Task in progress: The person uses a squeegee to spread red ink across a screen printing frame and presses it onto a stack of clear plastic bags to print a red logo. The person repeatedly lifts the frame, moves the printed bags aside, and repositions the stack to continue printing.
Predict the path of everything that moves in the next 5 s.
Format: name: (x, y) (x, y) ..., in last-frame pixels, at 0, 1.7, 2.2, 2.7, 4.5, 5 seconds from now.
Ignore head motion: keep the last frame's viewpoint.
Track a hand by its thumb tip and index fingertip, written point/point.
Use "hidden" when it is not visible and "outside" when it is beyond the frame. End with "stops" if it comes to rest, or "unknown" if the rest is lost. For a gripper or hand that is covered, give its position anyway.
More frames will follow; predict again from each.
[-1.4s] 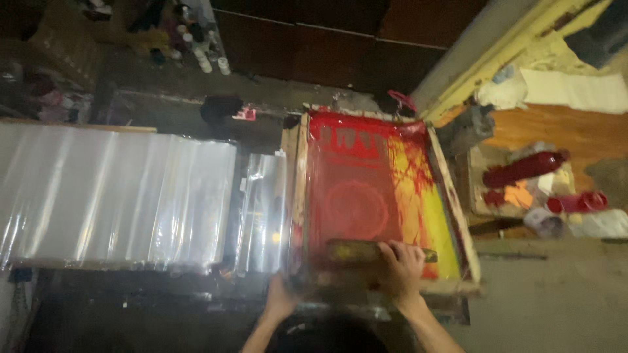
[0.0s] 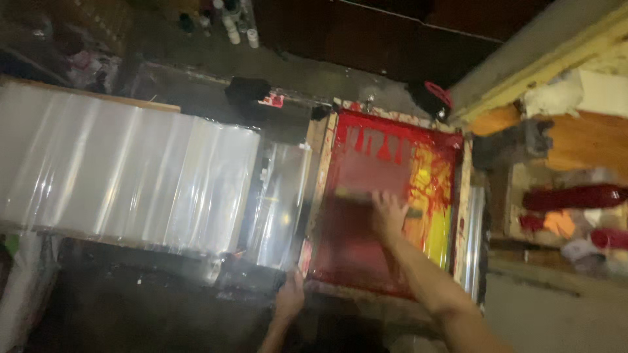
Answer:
wooden squeegee: (378, 205) (565, 43) (560, 43) (557, 31) (404, 227) (411, 138)
wooden screen printing frame: (388, 206) (481, 116) (498, 136) (477, 130) (389, 216) (389, 215)
clear plastic bag with red logo: hidden (362, 223) (382, 226) (196, 185) (120, 157) (120, 157)
left hand: (299, 273)/(299, 277) (288, 172)/(292, 161) (261, 184)/(264, 162) (89, 275)/(79, 271) (315, 291)/(311, 279) (302, 275)/(299, 272)
right hand: (377, 211)/(376, 195) (556, 82)/(611, 47) (556, 90)/(615, 53) (555, 82)/(613, 47) (405, 237)/(405, 221) (412, 149)/(407, 135)

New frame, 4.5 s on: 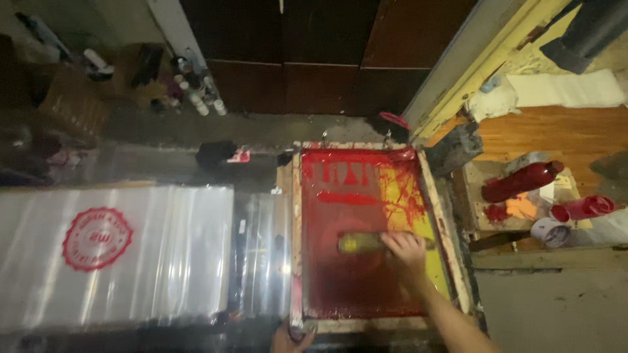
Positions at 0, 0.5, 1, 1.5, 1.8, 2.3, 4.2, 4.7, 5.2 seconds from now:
wooden squeegee: (383, 242) (372, 161) (365, 273) (360, 280) (349, 187) (391, 289) hidden (428, 99) (435, 112)
wooden screen printing frame: (368, 235) (371, 236) (365, 233) (353, 225) (359, 225) (378, 228) hidden (391, 149) (382, 163)
clear plastic bag with red logo: hidden hidden hidden hidden hidden hidden (182, 241) (172, 231) outside
left hand: (315, 329)/(308, 318) (300, 316)/(298, 314) (298, 323)/(295, 319) (291, 313)/(296, 310) (291, 309)/(294, 306) (291, 315)/(292, 306) (81, 330)/(68, 328) (90, 332)/outside (345, 304)/(338, 272)
right hand: (387, 252)/(382, 236) (375, 171)/(368, 159) (372, 286)/(360, 263) (363, 289)/(356, 265) (347, 200)/(349, 182) (390, 296)/(388, 273) unknown

